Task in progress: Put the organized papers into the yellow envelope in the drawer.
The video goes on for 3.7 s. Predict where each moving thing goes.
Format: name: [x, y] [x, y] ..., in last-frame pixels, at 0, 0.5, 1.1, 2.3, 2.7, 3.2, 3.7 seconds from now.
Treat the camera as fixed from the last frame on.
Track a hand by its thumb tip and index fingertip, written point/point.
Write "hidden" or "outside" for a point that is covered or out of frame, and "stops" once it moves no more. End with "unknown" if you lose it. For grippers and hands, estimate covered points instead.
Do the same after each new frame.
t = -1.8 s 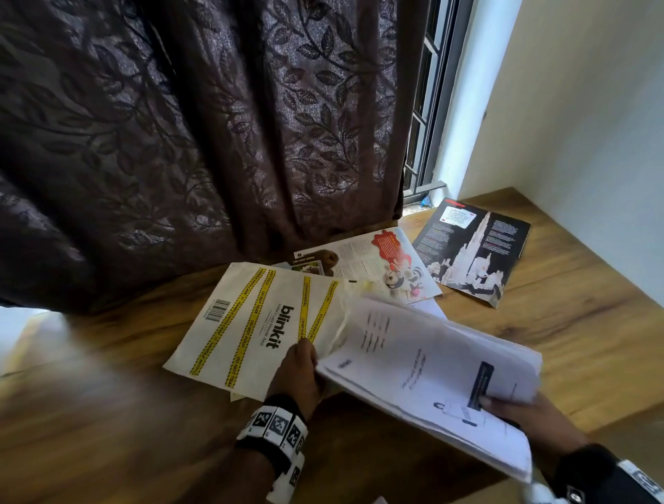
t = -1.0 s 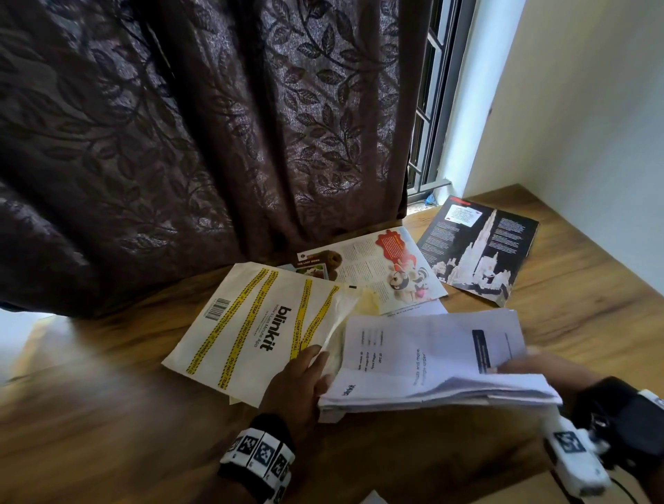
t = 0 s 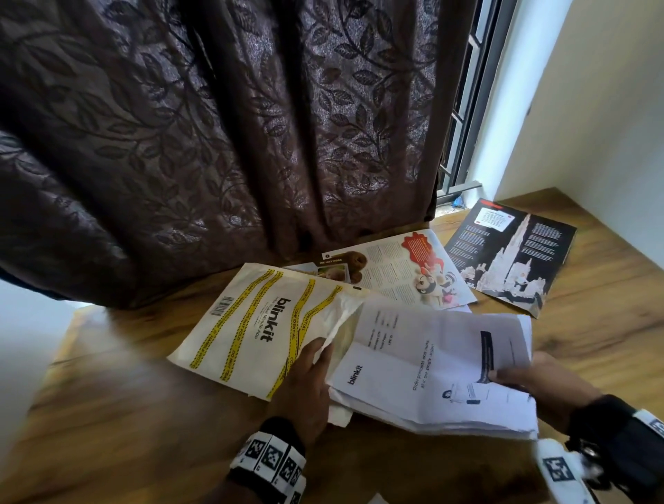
stack of white printed papers: [436, 369] [426, 364] [398, 362] hidden hidden hidden hidden
white and yellow blinkit envelope: [266, 327] [272, 327] [291, 329] [335, 323] [342, 335] [339, 337] [338, 340]
left hand: [325, 377]/[331, 338] [337, 391]/[334, 345] [347, 382]/[353, 341] [352, 411]/[376, 375] [397, 469]/[374, 396] [348, 411]/[338, 412] [342, 417]/[288, 387]
right hand: [491, 382]/[481, 368] [483, 379]/[471, 366] [425, 372]/[420, 362] [392, 370]/[386, 366] [460, 376]/[448, 348] [383, 410]/[365, 393] [446, 351]/[437, 322]

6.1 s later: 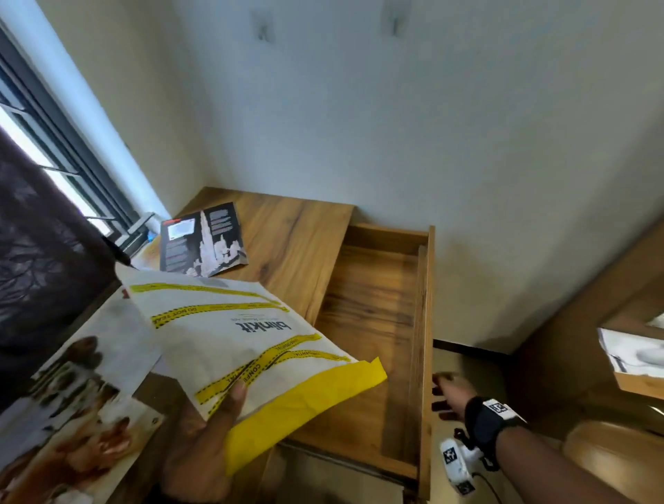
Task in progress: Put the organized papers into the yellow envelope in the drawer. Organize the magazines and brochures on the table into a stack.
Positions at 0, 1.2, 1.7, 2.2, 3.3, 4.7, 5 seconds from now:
white and yellow blinkit envelope: [244, 348] [376, 335] [352, 345] [352, 345] hidden hidden hidden
magazine page with pig photo: [73, 442] [73, 442] [73, 442] [73, 442] [73, 442] outside outside
wooden desk drawer: [368, 353] [390, 348] [390, 348] [388, 346] [327, 302] hidden hidden
left hand: [251, 379]/[226, 351] [297, 390]/[299, 368] [292, 401]/[274, 374] [299, 398]/[278, 370] [293, 398]/[277, 368] outside outside
right hand: [432, 371]/[429, 380] [413, 342]/[408, 327] [404, 355]/[399, 343] [407, 344]/[445, 325] [317, 354]/[323, 333] outside outside

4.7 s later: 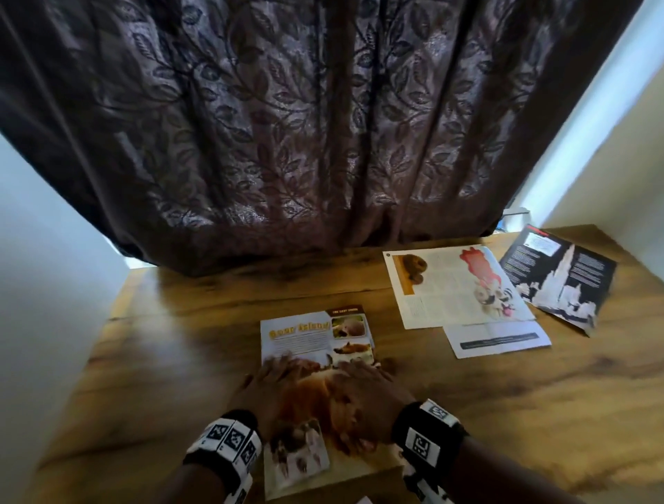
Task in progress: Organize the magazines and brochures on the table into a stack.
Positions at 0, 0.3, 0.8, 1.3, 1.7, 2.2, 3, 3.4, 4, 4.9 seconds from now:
white magazine page with red splash: [454, 285] [454, 285] [454, 285] [454, 285] [450, 284] [419, 276] [336, 386] [329, 387] [333, 383] [327, 385]
left hand: [302, 421]/[301, 359] [292, 408]/[300, 356] [285, 409]/[284, 347] [301, 410]/[288, 339] [293, 398]/[290, 335] [299, 403]/[291, 335] [269, 376]/[271, 338] [285, 386]/[266, 331] [290, 405]/[267, 337] [282, 405]/[269, 341]
right hand: [341, 415]/[325, 370] [304, 397]/[286, 347] [367, 391]/[368, 320] [398, 397]/[386, 373] [401, 331]/[424, 302] [431, 316]/[413, 298] [398, 442]/[385, 425] [392, 436]/[378, 418] [393, 428]/[374, 418] [304, 384]/[320, 320]

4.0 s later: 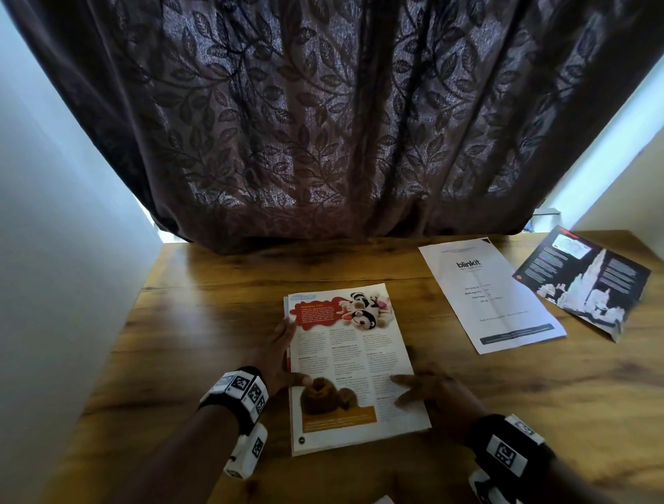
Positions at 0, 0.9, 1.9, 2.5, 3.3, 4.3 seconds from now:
white blinkit sheet: [490, 292] [490, 292] [491, 291] [435, 303] [348, 364] [348, 365]
left hand: [312, 381]/[292, 316] [304, 381]/[293, 321] [304, 383]/[293, 324] [307, 382]/[291, 320] [298, 361]/[286, 316] [309, 377]/[287, 316]
right hand: [411, 412]/[392, 401] [326, 363]/[343, 304] [473, 345]/[481, 321] [422, 352]/[408, 340] [371, 389]/[364, 369] [408, 393]/[402, 378]

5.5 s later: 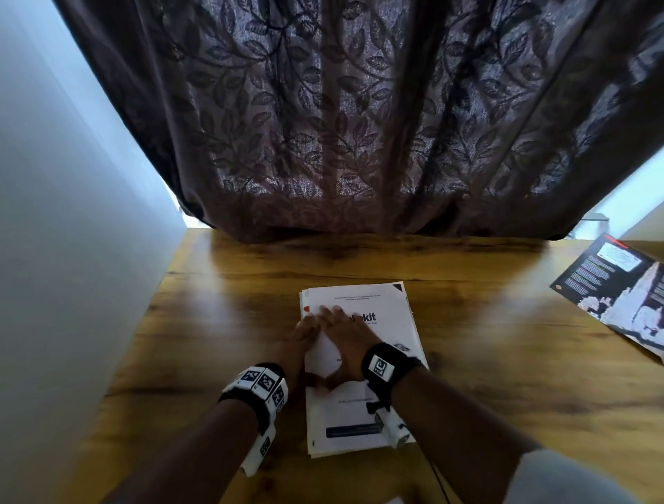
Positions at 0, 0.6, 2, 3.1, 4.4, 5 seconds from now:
black brochure with tower picture: [620, 294] [620, 294] [555, 345] [365, 358] [399, 326] [399, 339]
left hand: [324, 374]/[316, 315] [325, 374]/[313, 318] [524, 345]/[514, 338] [332, 394]/[323, 378] [346, 347]/[342, 330] [360, 357]/[355, 337]
right hand: [319, 388]/[320, 310] [409, 427]/[406, 360] [625, 435]/[598, 411] [427, 381]/[425, 350] [433, 351]/[431, 344] [438, 365]/[447, 343]

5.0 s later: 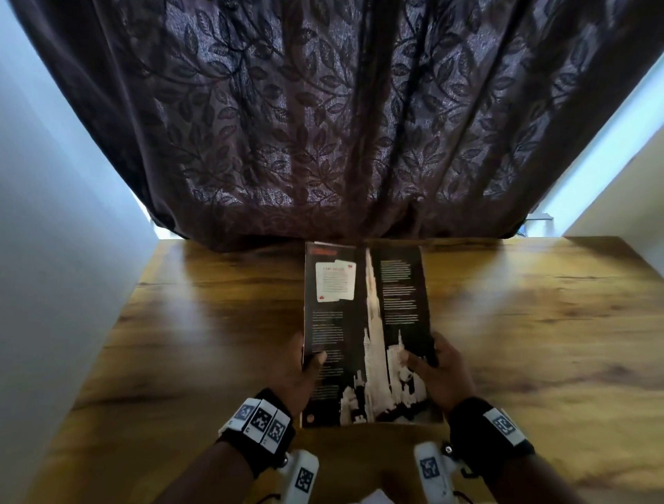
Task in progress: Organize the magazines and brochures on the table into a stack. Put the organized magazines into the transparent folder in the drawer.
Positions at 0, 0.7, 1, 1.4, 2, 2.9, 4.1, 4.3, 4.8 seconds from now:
black brochure with tower picture: [368, 335] [377, 354] [376, 372] stops
translucent orange folder: hidden hidden hidden hidden hidden hidden [192, 379] [159, 426] [208, 393]
left hand: [329, 351]/[324, 333] [266, 417]/[254, 405] outside outside outside outside outside outside outside
right hand: [402, 354]/[410, 334] [379, 407]/[369, 372] outside/[302, 490] outside/[297, 483] [337, 494]/[301, 486] outside [336, 480]/[323, 480] [305, 411]/[259, 403] [293, 345]/[272, 329]

